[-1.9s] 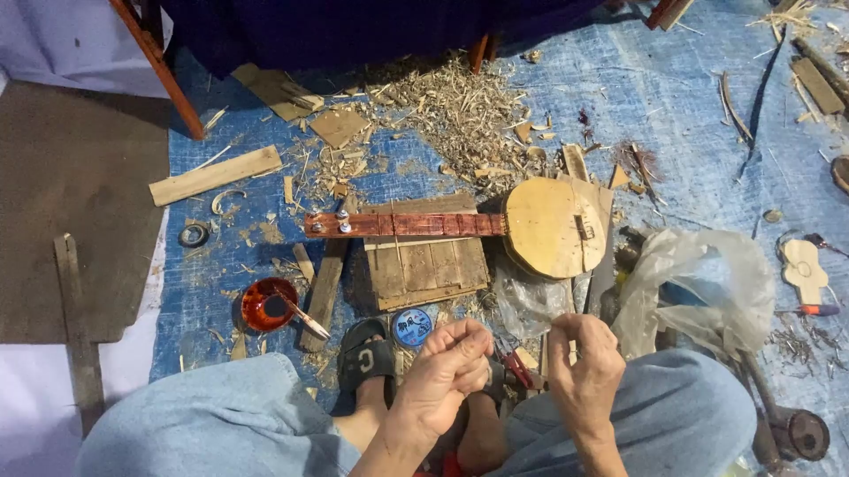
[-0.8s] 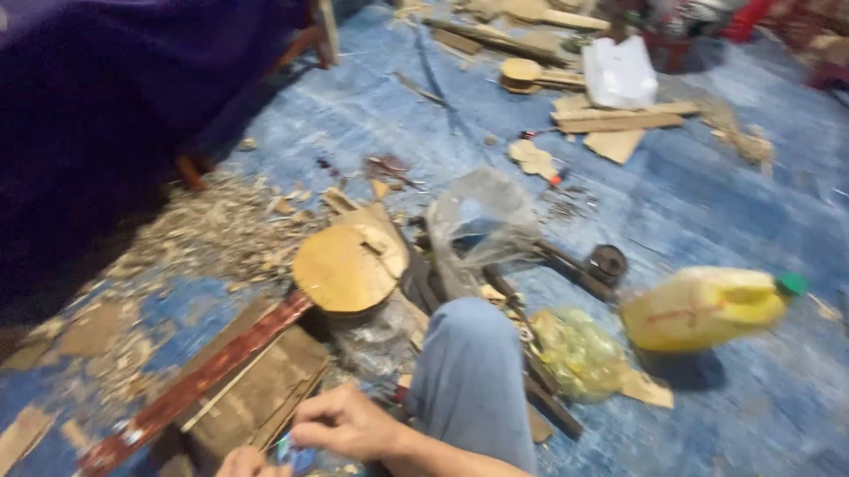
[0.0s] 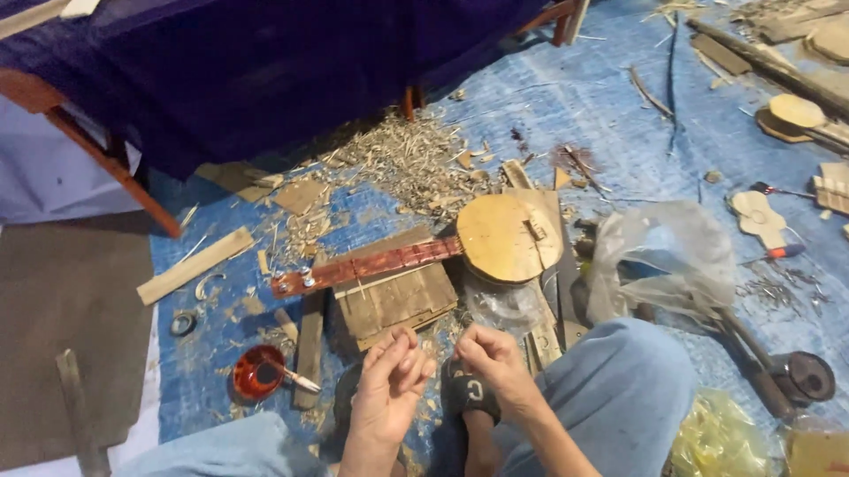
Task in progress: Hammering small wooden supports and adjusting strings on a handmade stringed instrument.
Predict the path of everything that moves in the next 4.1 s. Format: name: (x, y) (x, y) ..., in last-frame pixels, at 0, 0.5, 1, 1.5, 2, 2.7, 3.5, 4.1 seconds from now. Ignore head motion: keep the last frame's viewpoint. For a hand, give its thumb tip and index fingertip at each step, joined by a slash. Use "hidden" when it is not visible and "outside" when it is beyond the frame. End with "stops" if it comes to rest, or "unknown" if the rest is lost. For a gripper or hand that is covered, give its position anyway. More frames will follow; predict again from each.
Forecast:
thin clear instrument string: (435, 348) (415, 342) (407, 340) (424, 360) (421, 355) (419, 358) (456, 332) (507, 283)
left hand: (403, 338)/(410, 341) (378, 334)/(389, 331) (380, 333)/(390, 332) (415, 342)/(418, 343) (407, 340)/(412, 338) (398, 338)/(401, 335) (430, 336)/(447, 286) (476, 296)/(474, 287)
right hand: (462, 345)/(459, 360) (461, 356)/(449, 352) (447, 371)/(436, 341) (424, 382)/(427, 379) (436, 375)/(432, 376) (429, 375)/(442, 384) (465, 355)/(460, 349) (541, 272)/(539, 271)

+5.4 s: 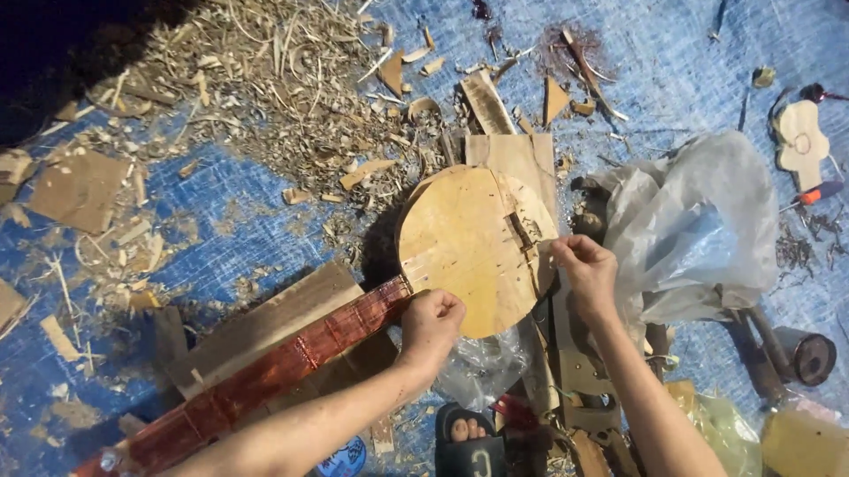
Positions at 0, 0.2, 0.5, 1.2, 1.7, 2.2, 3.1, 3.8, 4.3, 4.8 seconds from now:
thin clear instrument string: (504, 270) (500, 275) (500, 287) (506, 297) (498, 316) (499, 321) (503, 287) (500, 282) (499, 287) (487, 305)
left hand: (463, 315)/(466, 317) (456, 319)/(462, 320) (456, 334)/(462, 335) (465, 360)/(468, 361) (462, 396)/(465, 397) (456, 392)/(459, 392) (465, 344)/(470, 346) (458, 338)/(461, 335) (452, 348)/(455, 347) (462, 357)/(467, 354)
right hand: (546, 242)/(548, 247) (540, 246)/(542, 249) (541, 251)/(543, 254) (557, 267)/(557, 269) (534, 286)/(536, 289) (539, 285)/(541, 282) (546, 249)/(547, 251) (545, 248)/(548, 246) (543, 252)/(548, 241) (504, 278)/(507, 276)

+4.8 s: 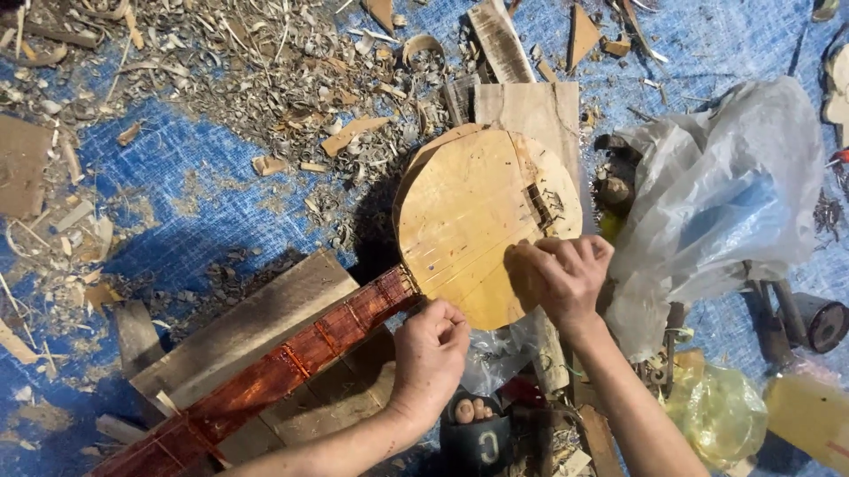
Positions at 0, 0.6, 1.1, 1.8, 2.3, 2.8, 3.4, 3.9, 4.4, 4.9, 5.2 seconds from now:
thin clear instrument string: (494, 278) (488, 276) (483, 282) (444, 454) outside outside outside outside hidden outside outside
left hand: (464, 335)/(470, 334) (428, 357)/(434, 359) (390, 388)/(395, 385) (380, 471)/(389, 474) outside unknown
right hand: (513, 245)/(517, 244) (561, 209)/(557, 210) (583, 212)/(584, 197) (528, 476)/(504, 456) outside outside outside outside outside outside outside

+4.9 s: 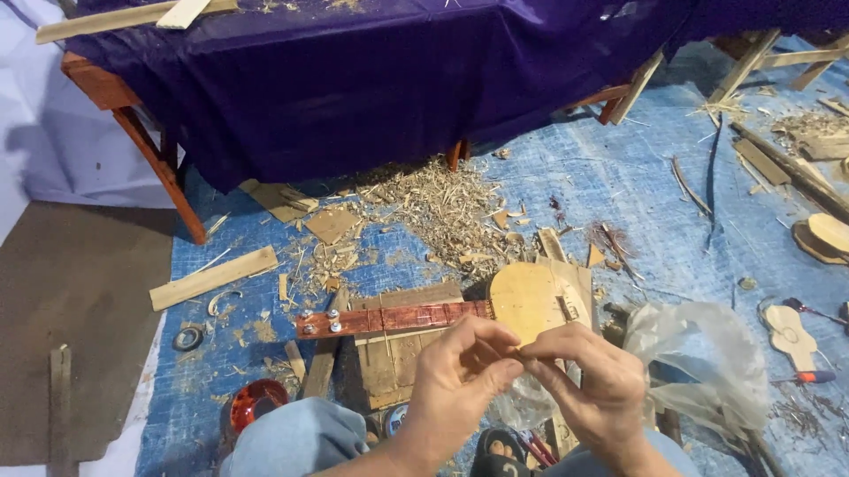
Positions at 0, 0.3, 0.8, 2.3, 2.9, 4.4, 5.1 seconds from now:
thin clear instrument string: (519, 355) (525, 371) (509, 372) (521, 369) (517, 376) stops
left hand: (521, 370)/(517, 346) (520, 375)/(527, 372) (504, 364)/(504, 363) (508, 382)/(512, 364) (504, 385)/(509, 373) (498, 382)/(502, 371) (497, 382)/(498, 374)
right hand: (522, 367)/(525, 358) (518, 376)/(515, 374) (511, 391)/(517, 360) (534, 379)/(533, 375) (527, 390)/(528, 382) stops

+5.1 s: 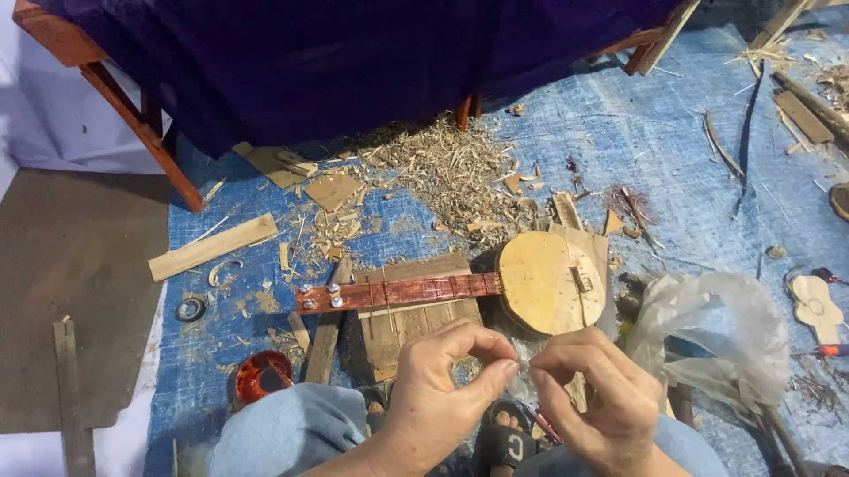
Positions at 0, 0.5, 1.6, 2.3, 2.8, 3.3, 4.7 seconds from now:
thin clear instrument string: (524, 364) (524, 365) (529, 376) (522, 374) (518, 371) (519, 377) (516, 349)
left hand: (508, 373)/(509, 364) (508, 376)/(510, 369) (516, 387)/(516, 381) (506, 383)/(508, 379) (502, 380)/(503, 378) (502, 392)/(506, 397) (502, 358)/(508, 352)
right hand: (537, 380)/(539, 369) (533, 376)/(535, 370) (546, 383)/(542, 376) (535, 385)/(536, 375) (528, 379)/(531, 373) (527, 370)/(532, 372) (529, 352)/(532, 351)

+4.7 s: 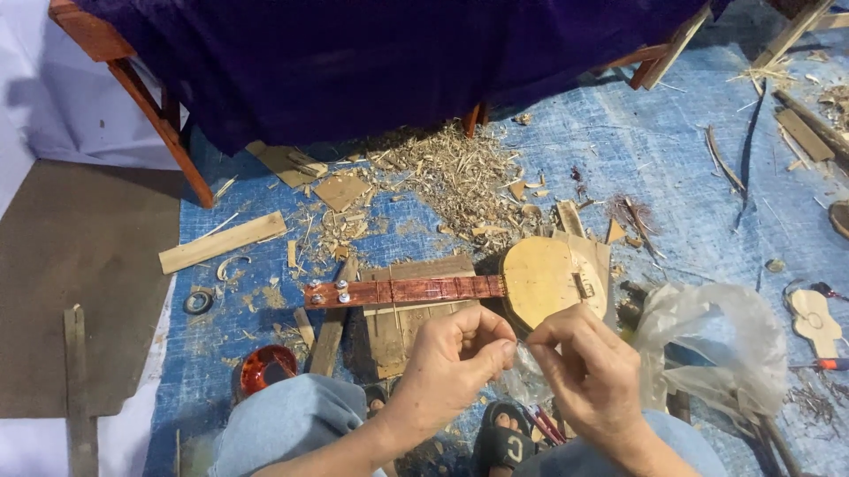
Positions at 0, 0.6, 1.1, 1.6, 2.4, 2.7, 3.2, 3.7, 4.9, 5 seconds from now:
thin clear instrument string: (520, 344) (544, 313) (529, 326) (507, 306) (470, 288) (426, 272) (444, 294) (473, 290) (507, 288) (510, 289)
small red-handled snips: (545, 424) (545, 424) (545, 424) (545, 424) (545, 424) (545, 424) (605, 392) (670, 356) (511, 329) (512, 331)
left hand: (506, 352)/(512, 347) (474, 351)/(476, 344) (529, 340)/(524, 338) (497, 301)/(496, 290) (467, 291)/(463, 284) (415, 273)/(410, 258) (436, 297)/(433, 289) (470, 298)/(463, 294) (502, 294)/(499, 298) (503, 295)/(501, 298)
right hand: (533, 348)/(536, 347) (611, 291)/(610, 284) (536, 330)/(536, 326) (520, 335)/(577, 303) (605, 289)/(590, 247) (592, 385)/(592, 370) (540, 426)/(553, 413) (671, 364)/(660, 359) (516, 348)/(531, 312) (514, 347)/(525, 311)

